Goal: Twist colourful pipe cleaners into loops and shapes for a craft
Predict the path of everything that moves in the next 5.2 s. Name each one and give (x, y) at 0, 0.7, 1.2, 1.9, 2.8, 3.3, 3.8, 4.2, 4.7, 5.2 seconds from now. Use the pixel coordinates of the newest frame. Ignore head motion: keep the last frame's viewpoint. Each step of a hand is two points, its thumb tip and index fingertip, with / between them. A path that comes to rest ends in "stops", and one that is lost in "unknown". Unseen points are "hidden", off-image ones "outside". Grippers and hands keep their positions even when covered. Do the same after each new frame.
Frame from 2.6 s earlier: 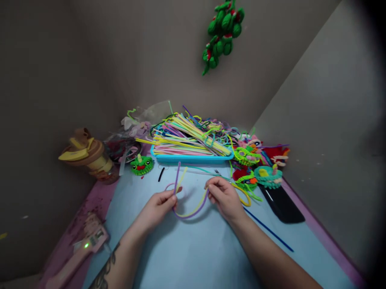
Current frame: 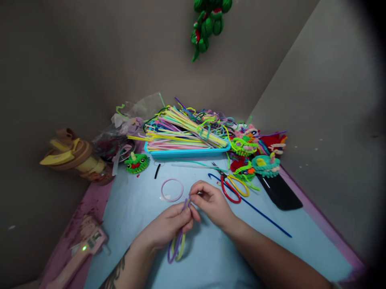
purple pipe cleaner: (177, 238) (174, 239) (173, 241) (171, 237) (170, 236) (179, 212) (185, 181) (185, 179) (171, 196) (162, 193)
yellow pipe cleaner: (182, 243) (178, 244) (177, 245) (173, 243) (172, 242) (179, 218) (187, 187) (186, 186) (171, 199) (161, 195)
left hand: (192, 208)/(198, 221) (190, 206)/(196, 222) (191, 205)/(196, 224) (189, 206)/(189, 222) (187, 203)/(186, 220) (176, 192)/(187, 195) (176, 191)/(176, 194) (173, 192)/(174, 196) (160, 203)/(157, 199) (143, 187)/(143, 185)
right hand: (190, 196)/(192, 196) (187, 200)/(189, 202) (187, 199)/(188, 200) (191, 199)/(184, 195) (190, 202)/(185, 195) (196, 186)/(197, 190) (208, 173)/(208, 178) (203, 174)/(207, 180) (187, 193)/(191, 198) (181, 199)/(187, 206)

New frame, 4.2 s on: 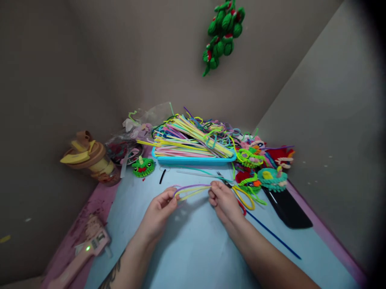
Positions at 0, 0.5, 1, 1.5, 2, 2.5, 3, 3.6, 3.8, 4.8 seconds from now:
purple pipe cleaner: (191, 186) (177, 202) (168, 198) (174, 190) (172, 191) (166, 196) (164, 203) (180, 239) (180, 239) (181, 232)
yellow pipe cleaner: (191, 193) (177, 205) (168, 200) (171, 192) (171, 191) (169, 197) (163, 194) (178, 240) (177, 241) (178, 235)
left hand: (179, 198)/(179, 202) (167, 207)/(165, 204) (152, 191)/(151, 188) (170, 190)/(176, 184) (184, 202)/(187, 203) (167, 190)/(172, 186) (163, 189)/(169, 190) (195, 216)/(195, 229) (196, 217)/(198, 230) (192, 207)/(193, 218)
right hand: (209, 183)/(212, 188) (192, 200)/(195, 205) (186, 206)/(191, 214) (186, 207)/(191, 215) (185, 211)/(184, 211) (183, 211)/(188, 220) (179, 218)/(185, 224) (194, 212)/(190, 211) (194, 211)/(193, 213) (194, 204)/(195, 205)

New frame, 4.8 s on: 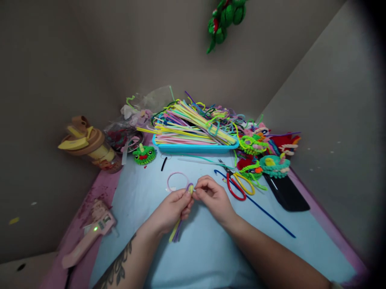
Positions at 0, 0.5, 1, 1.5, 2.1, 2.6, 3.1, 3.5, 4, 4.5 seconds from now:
purple pipe cleaner: (183, 214) (184, 217) (170, 197) (170, 197) (168, 192) (177, 185) (174, 182) (172, 186) (172, 191) (173, 194)
yellow pipe cleaner: (180, 217) (180, 219) (168, 197) (168, 197) (170, 197) (175, 186) (161, 181) (155, 178) (152, 179) (149, 180)
left hand: (194, 191)/(194, 202) (195, 192)/(193, 203) (160, 173)/(163, 174) (159, 173)/(163, 175) (162, 175)/(169, 177) (183, 182)/(180, 176) (168, 174)/(171, 170) (161, 173)/(162, 165) (161, 173)/(164, 171) (155, 172)/(157, 173)
right hand: (196, 189)/(197, 190) (195, 188)/(196, 191) (181, 208)/(179, 209) (179, 211)/(176, 212) (178, 213)/(178, 207) (189, 200)/(184, 193) (188, 201)/(186, 194) (186, 206)/(184, 199) (186, 211)/(183, 204) (186, 204)/(180, 203)

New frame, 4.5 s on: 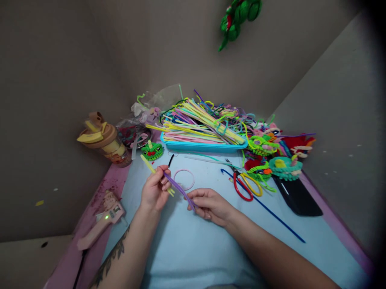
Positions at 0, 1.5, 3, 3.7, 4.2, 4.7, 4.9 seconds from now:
purple pipe cleaner: (179, 189) (178, 175) (187, 179) (201, 206) (193, 205) (201, 189) (201, 189)
yellow pipe cleaner: (157, 174) (165, 177) (177, 185) (187, 192) (200, 188) stops
left hand: (163, 167)/(165, 168) (177, 171)/(179, 167) (191, 180)/(189, 188) (193, 181)/(199, 186) (201, 187)/(205, 199) (204, 195)/(204, 205) (202, 194)/(200, 204)
right hand: (192, 200)/(186, 199) (197, 190)/(198, 186) (195, 189)/(193, 192) (214, 175)/(212, 179) (206, 179)/(208, 182) (205, 178)/(206, 184) (204, 179)/(205, 183)

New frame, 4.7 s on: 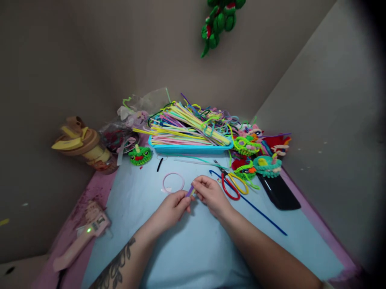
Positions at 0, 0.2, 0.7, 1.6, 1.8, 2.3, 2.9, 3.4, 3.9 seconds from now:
purple pipe cleaner: (189, 193) (189, 193) (194, 188) (193, 188) (193, 188) (194, 186) (183, 182) (175, 177) (173, 168)
yellow pipe cleaner: (189, 190) (189, 191) (193, 187) (192, 186) (192, 187) (193, 184) (185, 180) (177, 176) (176, 165)
scissors with red and yellow handles: (231, 181) (231, 181) (231, 181) (231, 181) (231, 181) (231, 181) (229, 179) (234, 180) (270, 173)
left hand: (192, 198)/(192, 209) (190, 198)/(188, 208) (188, 197)/(186, 208) (188, 196)/(191, 194) (188, 196)/(188, 203) (186, 197)/(187, 195) (187, 190)/(187, 199) (180, 185)/(180, 195) (176, 170)/(181, 179)
right hand: (193, 181)/(194, 187) (192, 182)/(193, 186) (205, 173)/(206, 176) (203, 175)/(204, 180) (203, 175)/(205, 180) (206, 173)/(208, 178) (223, 171)/(224, 173) (237, 180)/(234, 174) (255, 169)/(256, 184)

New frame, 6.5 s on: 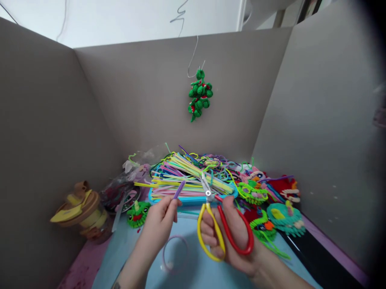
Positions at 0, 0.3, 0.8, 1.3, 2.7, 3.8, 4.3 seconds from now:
purple pipe cleaner: (179, 191) (180, 192) (182, 193) (194, 202) (191, 218) (185, 215) (195, 214)
yellow pipe cleaner: hidden hidden hidden (194, 197) (192, 221) (189, 213) (205, 217)
scissors with red and yellow handles: (218, 217) (210, 231) (210, 232) (214, 225) (244, 217) stops
left hand: (178, 200)/(176, 218) (180, 200)/(182, 213) (181, 201)/(183, 212) (185, 209)/(186, 218) (197, 214)/(195, 214) (193, 208)/(189, 205) (199, 215)/(192, 214)
right hand: (227, 192)/(211, 222) (225, 203)/(195, 241) (225, 204)/(195, 241) (229, 200)/(197, 232) (205, 217)/(203, 216) (202, 210)/(200, 203) (201, 207)/(202, 214)

